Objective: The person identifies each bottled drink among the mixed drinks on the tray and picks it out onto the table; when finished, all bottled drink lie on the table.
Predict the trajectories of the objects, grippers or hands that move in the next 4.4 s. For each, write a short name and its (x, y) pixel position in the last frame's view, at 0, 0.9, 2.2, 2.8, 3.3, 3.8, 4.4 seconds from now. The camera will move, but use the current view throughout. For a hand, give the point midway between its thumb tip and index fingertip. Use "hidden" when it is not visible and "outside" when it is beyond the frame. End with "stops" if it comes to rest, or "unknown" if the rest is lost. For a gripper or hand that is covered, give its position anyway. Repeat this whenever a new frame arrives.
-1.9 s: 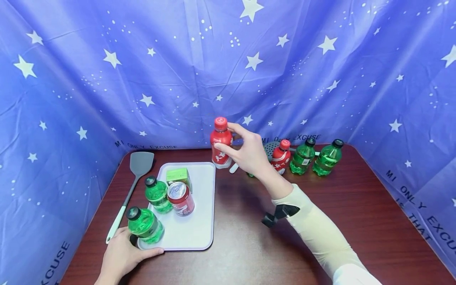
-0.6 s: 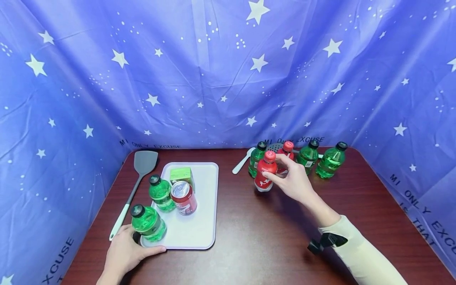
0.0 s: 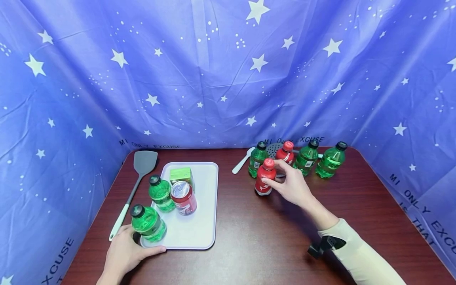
right hand: (269, 173) (265, 174) (226, 142) (175, 157) (155, 174) (154, 181) (154, 187)

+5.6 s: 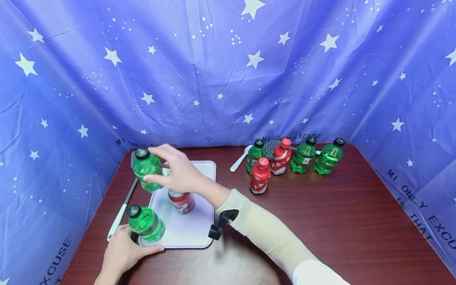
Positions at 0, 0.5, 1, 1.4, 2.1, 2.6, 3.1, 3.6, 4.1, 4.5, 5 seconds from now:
green bottle with black cap: (148, 169) (184, 140) (233, 129) (267, 128) (294, 148) (295, 164) (288, 172) (286, 174) (285, 176) (285, 175) (283, 181)
right hand: (147, 165) (182, 133) (233, 121) (271, 120) (302, 140) (305, 158) (298, 166) (296, 169) (294, 171) (293, 168) (289, 147)

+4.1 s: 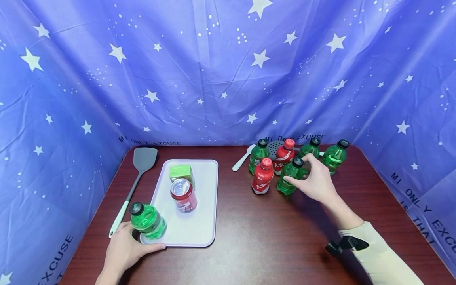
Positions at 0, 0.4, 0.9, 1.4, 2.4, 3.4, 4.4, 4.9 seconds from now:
green bottle with black cap: (148, 220) (148, 220) (148, 220) (148, 220) (148, 220) (148, 220) (148, 219) (152, 202)
right hand: (297, 171) (297, 169) (293, 147) (249, 152) (163, 187) (144, 211) (143, 218) (147, 202)

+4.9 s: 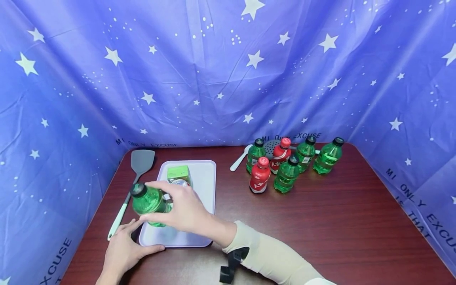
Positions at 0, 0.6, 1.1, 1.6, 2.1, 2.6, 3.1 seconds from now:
green bottle with black cap: (150, 203) (209, 159) (266, 143) (306, 142) (329, 149) (326, 161) (320, 169)
right hand: (145, 203) (207, 154) (269, 135) (312, 133) (336, 142) (334, 156) (329, 163)

